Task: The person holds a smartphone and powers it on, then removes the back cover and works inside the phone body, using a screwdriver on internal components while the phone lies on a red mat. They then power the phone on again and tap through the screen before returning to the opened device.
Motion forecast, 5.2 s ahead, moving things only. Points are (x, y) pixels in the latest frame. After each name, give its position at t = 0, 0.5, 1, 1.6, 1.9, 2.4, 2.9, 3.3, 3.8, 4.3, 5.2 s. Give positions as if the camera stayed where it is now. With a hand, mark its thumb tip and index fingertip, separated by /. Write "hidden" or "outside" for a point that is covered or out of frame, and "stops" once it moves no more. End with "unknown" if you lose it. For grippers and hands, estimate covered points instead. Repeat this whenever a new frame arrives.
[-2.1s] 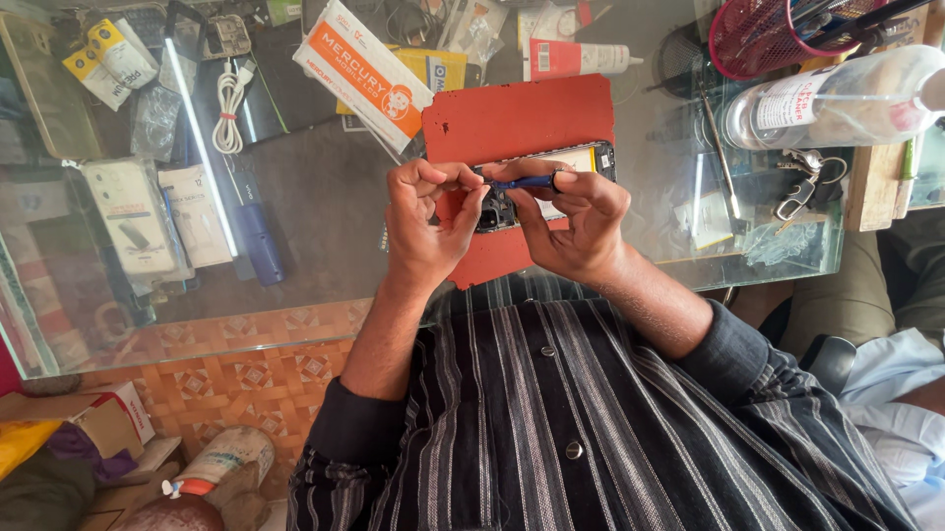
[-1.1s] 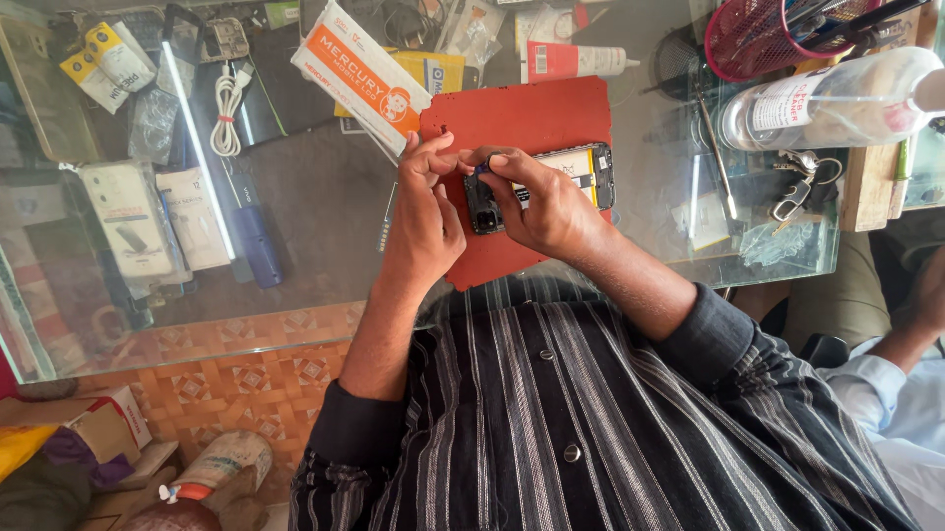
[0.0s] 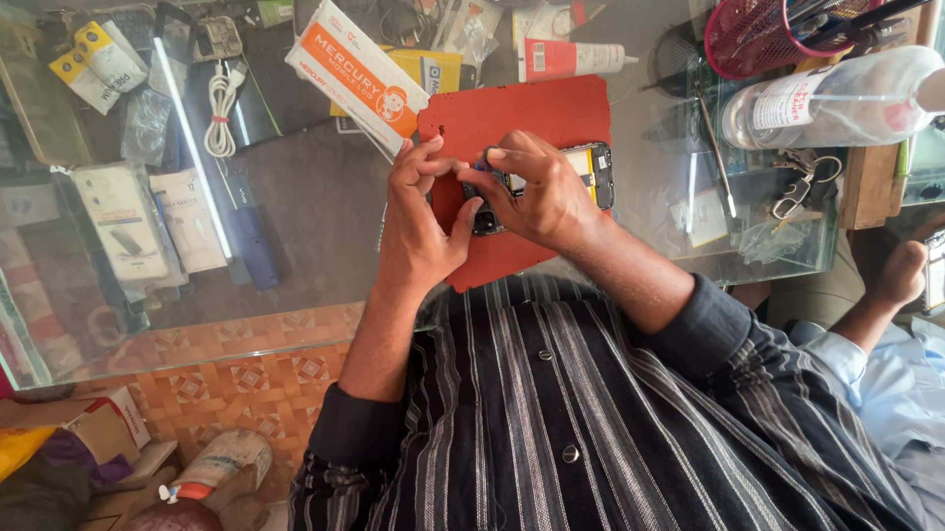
black smartphone with open back: (539, 189) (539, 189) (540, 193) (523, 172) (512, 142) (494, 155) (466, 156) (513, 192) (503, 189) stops
blue precision screwdriver: (480, 162) (477, 159) (655, 108) (665, 120) (665, 120) (665, 120) (665, 120) (665, 120) (665, 120) (665, 120) (653, 115)
left hand: (477, 198)/(439, 161) (483, 199)/(440, 160) (498, 237)/(483, 171) (490, 196)/(443, 118) (395, 78)/(514, 82) (417, 82)/(527, 101) (397, 113)/(498, 98) (597, 216)/(532, 128) (576, 206)/(528, 131) (634, 214)/(644, 202) (592, 216)/(587, 206)
right hand: (473, 178)/(496, 143) (468, 178)/(484, 152) (667, 138)/(660, 118) (555, 178)/(532, 147) (522, 170)/(507, 157) (554, 173)/(537, 176) (690, 191)/(694, 185) (675, 193)/(680, 195) (638, 184)/(655, 183) (711, 171)/(717, 171) (652, 117)/(663, 102)

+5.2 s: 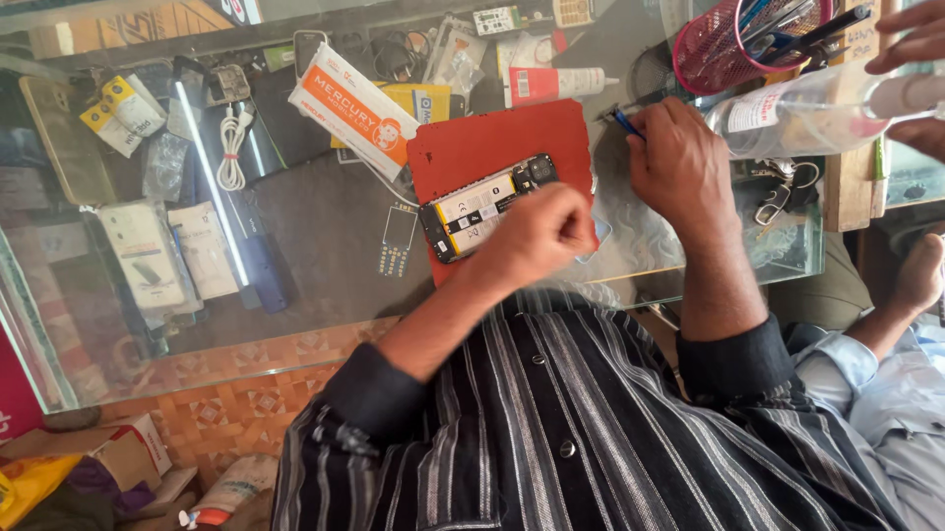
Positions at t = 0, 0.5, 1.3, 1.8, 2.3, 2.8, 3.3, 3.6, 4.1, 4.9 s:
black smartphone with open back: (492, 208) (492, 208) (492, 208) (492, 208) (489, 209) (493, 209) (492, 207) (493, 208) (498, 210) (485, 181)
blue precision screwdriver: (635, 131) (577, 159) (580, 182) (550, 177) (539, 177) (539, 172) (532, 176) (530, 176) (668, 115) (681, 134)
left hand: (583, 230)/(577, 220) (526, 198)/(500, 178) (530, 198)/(490, 180) (531, 194)/(499, 173) (498, 202)/(505, 171) (502, 203)/(498, 173) (484, 199)/(482, 171) (487, 198)/(483, 170) (531, 241)/(506, 166) (431, 149)/(517, 134)
right hand: (634, 133)/(643, 119) (565, 173)/(618, 141) (571, 192)/(627, 173) (551, 188)/(580, 166) (550, 186)/(561, 169) (534, 191)/(560, 162) (526, 190)/(555, 162) (528, 188)/(552, 164) (665, 140)/(678, 99) (548, 186)/(548, 132)

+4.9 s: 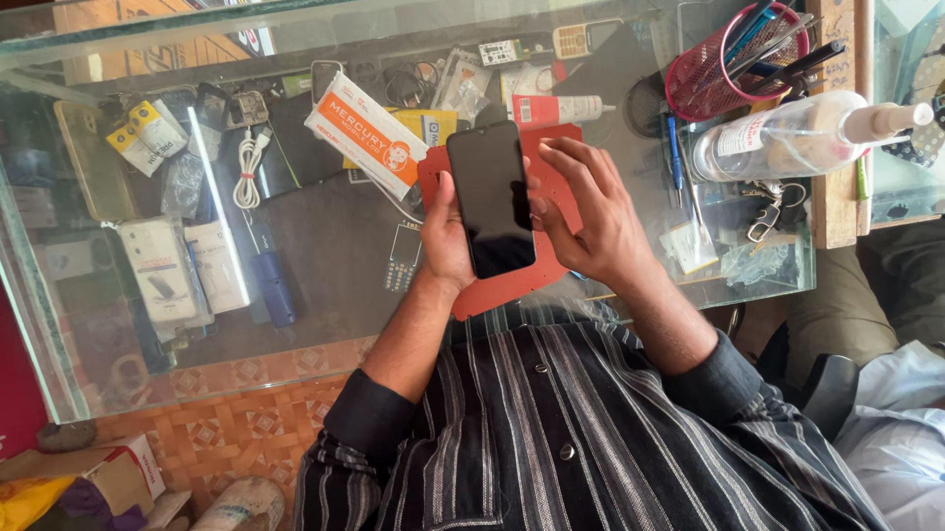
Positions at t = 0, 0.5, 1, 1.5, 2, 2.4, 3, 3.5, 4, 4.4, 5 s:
black smartphone with open back: (492, 199) (495, 216) (498, 219) (494, 198) (490, 188) (484, 182) (473, 178) (473, 177) (473, 177) (476, 177) (482, 176)
left hand: (439, 170)/(521, 156) (452, 172)/(527, 195) (450, 172)/(529, 196) (448, 176)/(501, 164) (436, 171)/(509, 153) (420, 169)/(498, 138) (411, 172)/(485, 137) (410, 173)/(483, 136) (409, 170)/(485, 134) (413, 171)/(490, 136) (426, 169)/(501, 148)
right hand: (551, 204)/(551, 154) (537, 203)/(539, 217) (537, 212)/(542, 221) (538, 197)/(533, 128) (545, 209)/(532, 179) (526, 240)/(513, 203) (519, 267)/(502, 233) (524, 275)/(502, 237) (531, 257)/(523, 236) (526, 265)/(513, 233) (498, 231)/(474, 191)

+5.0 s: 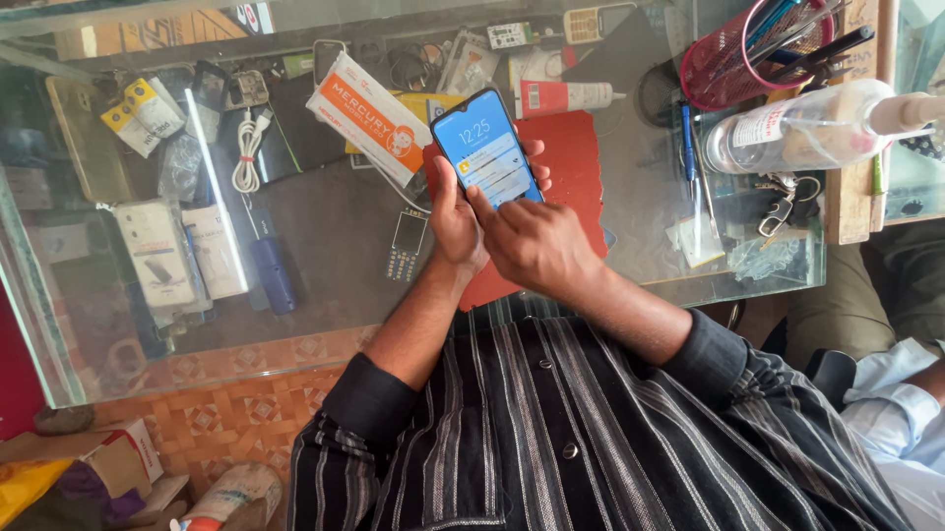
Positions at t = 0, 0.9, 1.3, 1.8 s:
black smartphone with open back: (489, 164) (503, 179) (500, 178) (518, 176)
left hand: (431, 155)/(508, 135) (451, 159)/(512, 142) stops
right hand: (504, 221)/(480, 179) (541, 144)/(527, 92) (563, 186)/(552, 179) (542, 230)/(533, 179)

